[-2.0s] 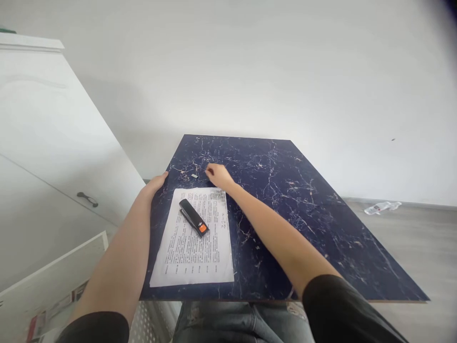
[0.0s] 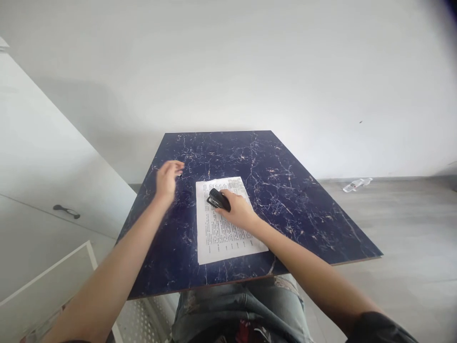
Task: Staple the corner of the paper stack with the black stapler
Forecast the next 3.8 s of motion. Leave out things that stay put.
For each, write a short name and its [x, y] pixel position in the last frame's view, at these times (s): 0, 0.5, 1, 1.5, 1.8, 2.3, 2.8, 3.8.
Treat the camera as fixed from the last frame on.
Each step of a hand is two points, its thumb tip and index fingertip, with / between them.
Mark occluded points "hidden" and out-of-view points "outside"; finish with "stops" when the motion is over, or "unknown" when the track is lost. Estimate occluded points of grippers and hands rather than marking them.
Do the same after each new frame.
black stapler with orange button: [221, 201] [223, 204] [223, 203] [223, 203] [224, 203] [223, 202] [224, 195] [233, 196]
left hand: [171, 166]/[179, 165] [192, 177]/[207, 176] [195, 177]/[210, 180] [196, 178]/[209, 180] [196, 178]/[208, 181] [203, 183]/[205, 181] [207, 184]/[211, 183] [185, 177]/[186, 176]
right hand: [219, 208]/[219, 198] [231, 209]/[223, 200] [231, 209]/[224, 200] [231, 208]/[223, 199] [231, 210]/[223, 199] [226, 211]/[220, 197] [231, 207]/[216, 202] [236, 198]/[234, 189]

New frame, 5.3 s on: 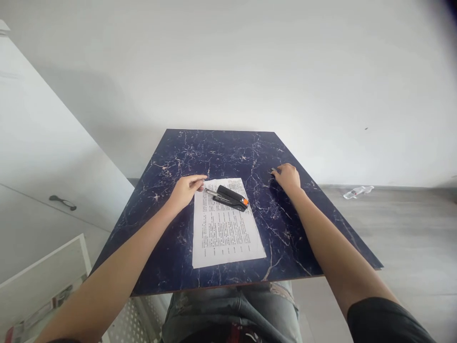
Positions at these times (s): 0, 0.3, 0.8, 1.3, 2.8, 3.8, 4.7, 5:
black stapler with orange button: [231, 198] [231, 198] [228, 196] [228, 196] [231, 197] [270, 181] [259, 189] [257, 189]
left hand: [203, 181]/[208, 177] [208, 186]/[213, 185] [212, 191]/[217, 192] [213, 192]/[219, 192] [218, 194]/[222, 195] [201, 182]/[200, 177] [204, 181]/[210, 180] [205, 181]/[211, 180]
right hand: [275, 172]/[275, 171] [240, 187]/[239, 183] [230, 202]/[229, 198] [230, 202]/[228, 197] [234, 207]/[230, 196] [267, 181]/[264, 170] [256, 191]/[249, 184] [253, 191]/[246, 184]

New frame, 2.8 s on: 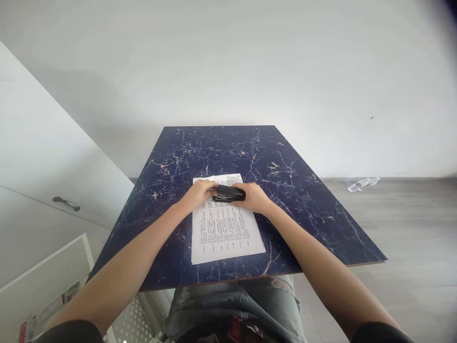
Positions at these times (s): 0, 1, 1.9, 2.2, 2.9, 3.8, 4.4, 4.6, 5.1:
black stapler with orange button: [229, 193] [269, 176] [257, 184] [255, 184] [253, 185] [256, 184] [244, 183] [211, 205] [223, 204]
stack of printed paper: [224, 218] [224, 212] [224, 215] [224, 215] [224, 215] [223, 216] [225, 215] [226, 216] [237, 215]
left hand: [216, 191]/[221, 192] [199, 179]/[198, 174] [202, 178]/[208, 177] [203, 178]/[209, 177] [203, 178]/[208, 177] [203, 179]/[208, 177] [203, 181]/[207, 178] [197, 177]/[202, 175] [199, 178]/[202, 178]
right hand: [233, 203]/[229, 192] [266, 176]/[262, 165] [255, 186]/[247, 179] [252, 187]/[244, 180] [247, 179]/[241, 180] [249, 186]/[243, 176] [245, 186]/[237, 177] [214, 206]/[206, 199] [226, 208]/[217, 196]

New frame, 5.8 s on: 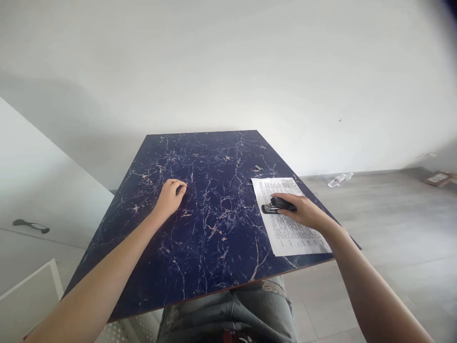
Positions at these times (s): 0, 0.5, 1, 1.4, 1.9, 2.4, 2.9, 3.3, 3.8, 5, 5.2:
black stapler with orange button: [280, 205] [282, 206] [283, 205] [283, 205] [215, 205] [212, 205] [211, 205] [211, 201] [217, 199] [216, 207] [215, 204]
stack of printed paper: [288, 215] [288, 215] [288, 215] [285, 214] [222, 214] stops
left hand: [184, 187]/[187, 187] [182, 184]/[186, 185] [245, 186]/[255, 188] [242, 184]/[249, 183] [182, 182]/[190, 182] [182, 185]/[193, 186] [183, 185]/[193, 187] [186, 184]/[194, 184] [193, 183]/[200, 183] [208, 215]/[214, 197] [201, 203]/[203, 188]
right hand: [279, 211]/[270, 195] [310, 193]/[302, 194] [301, 198]/[295, 199] [300, 198]/[293, 200] [231, 198]/[224, 200] [228, 198]/[223, 200] [217, 207]/[216, 198] [221, 203]/[213, 198] [221, 203]/[221, 196] [219, 210]/[218, 202] [219, 209]/[219, 201]

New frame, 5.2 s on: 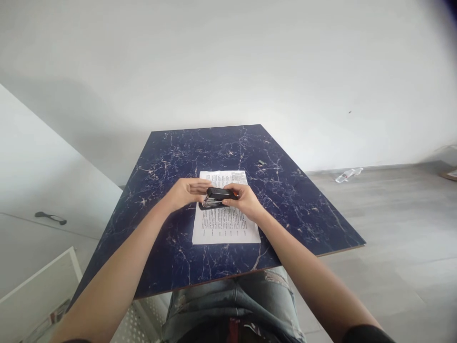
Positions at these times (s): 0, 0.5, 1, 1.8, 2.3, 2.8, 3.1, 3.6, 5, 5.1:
black stapler with orange button: [218, 197] [181, 219] [166, 218] [166, 218] [183, 212] [225, 199] [225, 199] [224, 199] [196, 207] [186, 210]
stack of printed paper: [225, 207] [189, 227] [173, 226] [173, 226] [189, 219] [228, 206] [228, 206] [228, 206] [199, 217] [189, 219]
left hand: [205, 196]/[207, 182] [129, 167]/[136, 168] [131, 166]/[137, 168] [132, 168]/[135, 169] [133, 168]/[135, 169] [137, 167]/[139, 169] [141, 167]/[144, 170] [143, 166]/[150, 168] [135, 166]/[146, 166] [137, 166]/[147, 166]
right hand: [222, 202]/[223, 195] [187, 224]/[184, 213] [190, 194]/[192, 192] [194, 205]/[193, 195] [198, 216]/[194, 205] [234, 205]/[229, 195] [233, 204]/[231, 194] [240, 184]/[235, 189] [204, 212]/[202, 204] [195, 214]/[192, 206]

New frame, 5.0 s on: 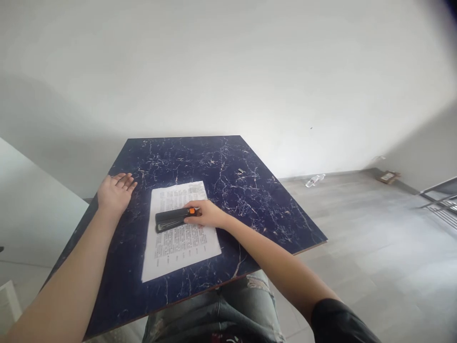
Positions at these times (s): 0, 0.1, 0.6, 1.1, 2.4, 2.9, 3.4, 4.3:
black stapler with orange button: [177, 218] [167, 222] [156, 225] stops
stack of printed paper: [180, 229] [169, 232] [162, 235] stops
left hand: [107, 176]/[121, 176] [110, 177]/[122, 176] [113, 177]/[124, 176] [111, 176]/[124, 177] [120, 178]/[126, 180] [127, 180]/[128, 179] [128, 179]/[132, 181] [95, 240]/[100, 239]
right hand: [186, 222]/[183, 215] [176, 226]/[173, 217] [171, 230]/[165, 218] [172, 230]/[166, 218] unknown

